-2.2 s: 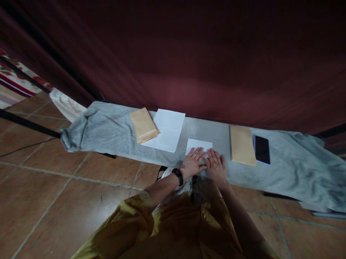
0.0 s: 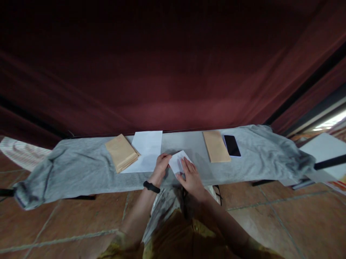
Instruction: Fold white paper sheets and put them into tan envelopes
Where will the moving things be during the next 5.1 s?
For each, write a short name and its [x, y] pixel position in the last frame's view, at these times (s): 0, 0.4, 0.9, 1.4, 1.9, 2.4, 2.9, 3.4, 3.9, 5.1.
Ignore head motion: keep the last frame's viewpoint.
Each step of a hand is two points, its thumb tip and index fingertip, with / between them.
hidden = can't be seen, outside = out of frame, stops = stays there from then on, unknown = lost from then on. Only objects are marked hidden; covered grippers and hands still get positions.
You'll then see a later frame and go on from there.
left hand: [173, 157]/[171, 160] [173, 154]/[171, 158] [176, 163]/[168, 154] [172, 163]/[174, 156] [185, 164]/[181, 154] [181, 164]/[177, 155] [182, 165]/[173, 157] [194, 177]/[188, 163] [193, 179]/[187, 164] [182, 161]/[175, 153]
right hand: [180, 174]/[182, 160] [181, 172]/[179, 160] [192, 160]/[192, 156] [192, 161]/[192, 156] [193, 163]/[192, 158] [183, 162]/[183, 155] [188, 163]/[189, 154] stops

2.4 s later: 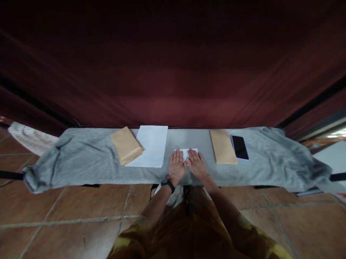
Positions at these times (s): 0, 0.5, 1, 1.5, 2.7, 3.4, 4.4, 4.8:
left hand: [185, 161]/[182, 152] [186, 163]/[177, 153] [198, 176]/[192, 161] [197, 178]/[191, 162] [186, 159]/[180, 149] [188, 163]/[185, 153] [190, 168]/[191, 156] [184, 165]/[182, 155]
right hand: [188, 160]/[187, 152] [193, 161]/[195, 152] [195, 162]/[195, 152] [194, 162]/[195, 152] [194, 161]/[195, 151] [194, 160]/[195, 151] [187, 159]/[186, 153] [189, 163]/[190, 153]

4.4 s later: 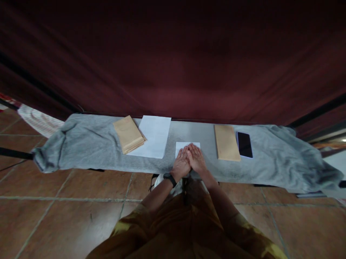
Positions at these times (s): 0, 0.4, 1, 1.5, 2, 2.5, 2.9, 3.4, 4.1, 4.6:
left hand: [190, 161]/[193, 150] [185, 158]/[183, 148] [184, 156]/[179, 146] [194, 159]/[193, 148] [190, 159]/[192, 148] [191, 158]/[191, 148] [183, 154]/[180, 144] [181, 154]/[178, 144] [138, 145]/[136, 140] [133, 144]/[132, 146]
right hand: [189, 153]/[188, 146] [190, 157]/[192, 147] [196, 158]/[200, 149] [198, 159]/[200, 149] [190, 154]/[190, 146] [193, 154]/[195, 146] [193, 153]/[197, 144] [198, 156]/[202, 146] [190, 160]/[191, 151] [190, 161]/[191, 151]

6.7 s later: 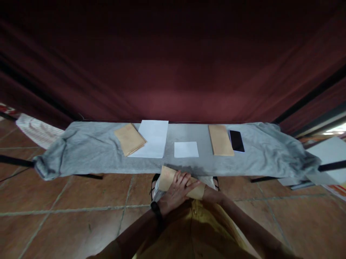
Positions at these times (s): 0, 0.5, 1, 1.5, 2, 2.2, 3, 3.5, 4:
folded white paper: [186, 150] [186, 150] [186, 150] [186, 150] [185, 150] [186, 153] [195, 146] [193, 163] [197, 169]
tan envelope: [181, 184] [180, 183] [186, 188] [166, 178] [159, 185] [158, 185] [160, 179] [163, 179] [165, 180]
left hand: [189, 197]/[198, 182] [186, 198]/[198, 184] [179, 196]/[189, 181] [170, 186]/[172, 169] [161, 193]/[159, 173] [160, 193]/[158, 174] [165, 186]/[157, 167] [170, 185]/[163, 166] [171, 186]/[165, 166]

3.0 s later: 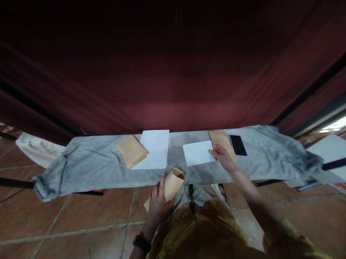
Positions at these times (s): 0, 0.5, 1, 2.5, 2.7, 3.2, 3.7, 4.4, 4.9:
folded white paper: [198, 153] [198, 171] [202, 177] [208, 166] hidden hidden hidden hidden hidden
tan envelope: [165, 191] [169, 190] [170, 191] [188, 174] [193, 161] [192, 156] [193, 149] [190, 150] [191, 151]
left hand: [171, 198]/[162, 178] [177, 196]/[168, 176] [177, 197]/[170, 176] [190, 186]/[188, 167] [185, 176]/[173, 164] [204, 173]/[199, 171] [191, 163]/[188, 157] [183, 166]/[185, 158] [196, 149]/[197, 142]
right hand: [210, 150]/[212, 151] [210, 166]/[208, 167] [213, 170]/[215, 175] [206, 172]/[205, 174] [210, 167]/[208, 167] [207, 164]/[204, 164] [203, 163]/[202, 165] [199, 167]/[194, 164] [198, 167]/[194, 164]

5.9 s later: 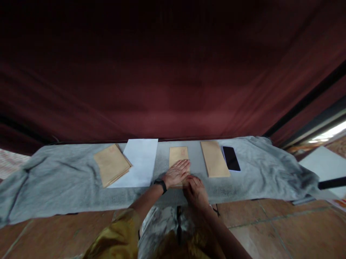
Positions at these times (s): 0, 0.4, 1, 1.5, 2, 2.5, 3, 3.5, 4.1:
left hand: [188, 174]/[191, 165] [186, 190]/[190, 179] [183, 193]/[190, 185] [184, 193]/[189, 185] [184, 192]/[189, 184] [182, 192]/[188, 184] [181, 191]/[186, 181] stops
right hand: [188, 185]/[185, 182] [191, 181]/[186, 174] [181, 158]/[183, 150] [181, 162]/[184, 153] [185, 176]/[182, 165] [181, 158]/[182, 149] [179, 156]/[179, 148] [180, 160]/[183, 151] [177, 158]/[176, 150]

